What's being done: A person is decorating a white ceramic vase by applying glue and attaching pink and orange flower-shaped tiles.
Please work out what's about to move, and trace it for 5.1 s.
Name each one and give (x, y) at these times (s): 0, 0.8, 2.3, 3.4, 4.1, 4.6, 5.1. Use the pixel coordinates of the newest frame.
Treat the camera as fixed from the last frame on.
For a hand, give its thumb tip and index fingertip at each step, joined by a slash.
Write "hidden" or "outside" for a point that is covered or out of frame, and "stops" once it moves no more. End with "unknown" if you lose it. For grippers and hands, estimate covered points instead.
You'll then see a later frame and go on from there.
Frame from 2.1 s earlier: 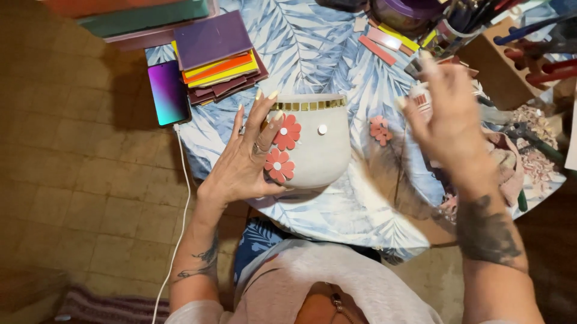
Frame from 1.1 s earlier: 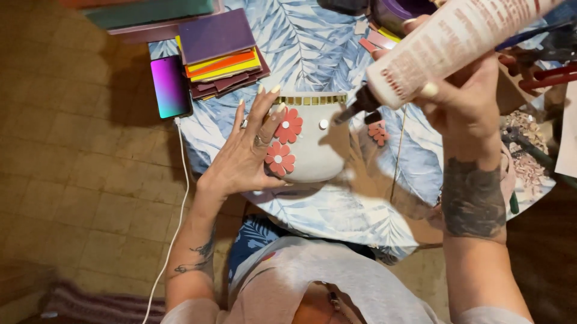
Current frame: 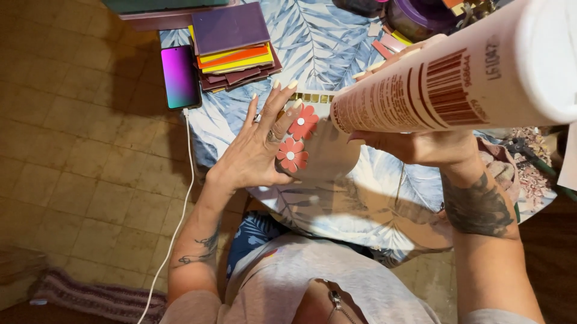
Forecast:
white glue bottle: (446, 86) (454, 77) (470, 85) (468, 108) (442, 91) (459, 88) (467, 98)
left hand: (291, 179)/(299, 108) (300, 184)/(301, 108) (301, 180)/(306, 109) (304, 181)/(306, 109) (292, 182)/(301, 110) (299, 186)/(301, 112) (299, 183)/(303, 111)
right hand: (349, 137)/(363, 86) (362, 127)/(383, 73) (381, 124)/(403, 82) (379, 141)/(402, 121) (344, 126)/(360, 82) (371, 124)/(390, 87) (397, 126)/(450, 96)

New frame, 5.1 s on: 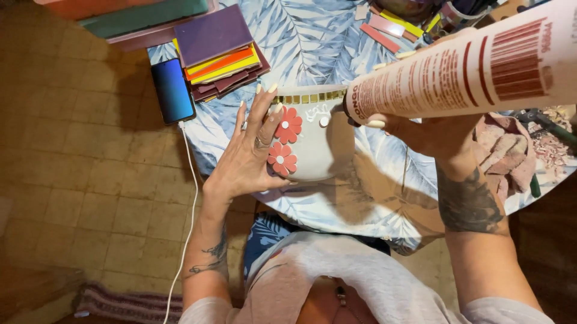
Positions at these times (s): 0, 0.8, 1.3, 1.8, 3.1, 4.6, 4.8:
white ceramic vase with flower tiles: (311, 135) (307, 135) (307, 137) (313, 132) (311, 123) (299, 131) (299, 131)
white glue bottle: (455, 74) (417, 88) (420, 104) (404, 63) (447, 117) stops
left hand: (295, 181)/(283, 111) (290, 180)/(280, 110) (292, 182)/(278, 111) (300, 177)/(284, 106) (302, 172)/(283, 101) (293, 177)/(273, 109) (294, 177)/(274, 108)
right hand: (386, 112)/(435, 75) (327, 137)/(336, 92) (326, 151)/(340, 99) (417, 61)/(392, 61) (379, 126)/(380, 114) (299, 131)/(301, 118) (300, 129)/(303, 117)

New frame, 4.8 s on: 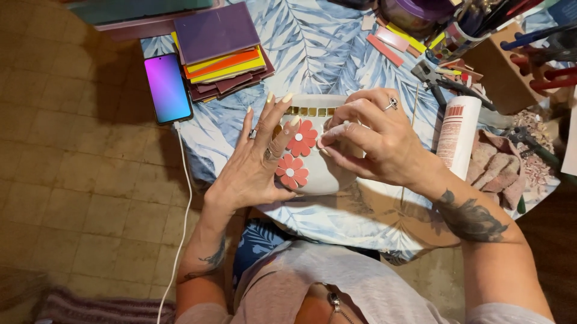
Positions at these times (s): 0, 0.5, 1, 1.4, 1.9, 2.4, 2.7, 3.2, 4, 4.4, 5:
white ceramic vase with flower tiles: (316, 147) (317, 146) (316, 146) (321, 145) (323, 144) (324, 144) (322, 144) (322, 145) (325, 144) (331, 142) (330, 141)
right hand: (322, 146)/(326, 135) (324, 146)/(329, 136) (326, 148)/(329, 135) (330, 186)/(324, 143) (337, 182)/(328, 141) (342, 179)/(328, 141) (353, 145)/(355, 133) (345, 142)/(349, 135) (417, 105)/(414, 100) (418, 139)/(407, 132) (393, 132)/(397, 126)

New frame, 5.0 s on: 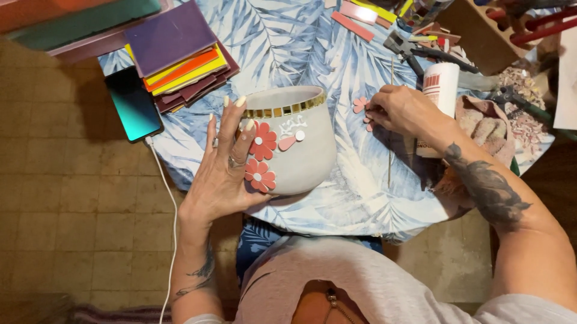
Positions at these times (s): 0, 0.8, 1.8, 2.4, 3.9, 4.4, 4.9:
pink petal tile: hidden hidden (358, 105) (315, 117) (294, 126) stops
right hand: (369, 114)/(373, 107) (358, 97)/(358, 87) (373, 129)/(367, 124) (321, 120)/(316, 112) (315, 105)/(288, 112) (310, 116)/(288, 115) (311, 118)/(290, 119)

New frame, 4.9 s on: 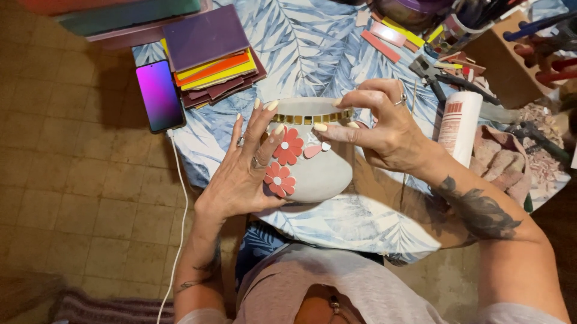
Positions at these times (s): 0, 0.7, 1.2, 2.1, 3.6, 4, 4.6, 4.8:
pink petal tile: hidden (376, 124) (371, 120) (300, 139) (307, 143) stops
left hand: (296, 199)/(281, 132) (297, 195)/(285, 128) (296, 197)/(282, 132) (294, 201)/(277, 135) (293, 201)/(277, 135) (296, 202)/(279, 135) (300, 209)/(294, 148) (301, 201)/(295, 151)
right hand: (342, 129)/(322, 128) (387, 128)/(376, 119) (372, 123)/(370, 120) (303, 136)/(301, 132) (333, 149)/(341, 138) (330, 147)/(334, 144) (320, 191)/(337, 158) (321, 190)/(334, 151)

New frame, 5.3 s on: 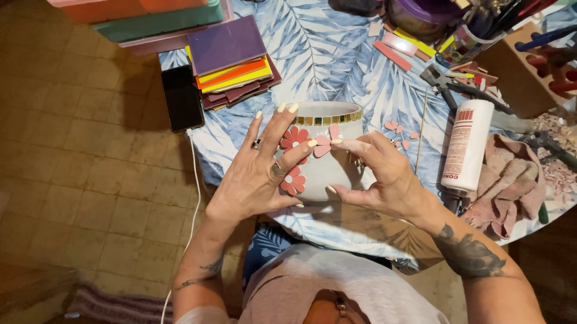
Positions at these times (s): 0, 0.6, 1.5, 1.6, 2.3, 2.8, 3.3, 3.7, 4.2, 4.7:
right hand: (332, 187)/(337, 144) (330, 191)/(333, 144) (340, 174)/(342, 134) (344, 164)/(344, 129) (341, 161)/(342, 136) (341, 164)/(341, 137) (341, 162)/(342, 130) (340, 162)/(340, 130) (331, 167)/(332, 131) (329, 183)/(327, 153)

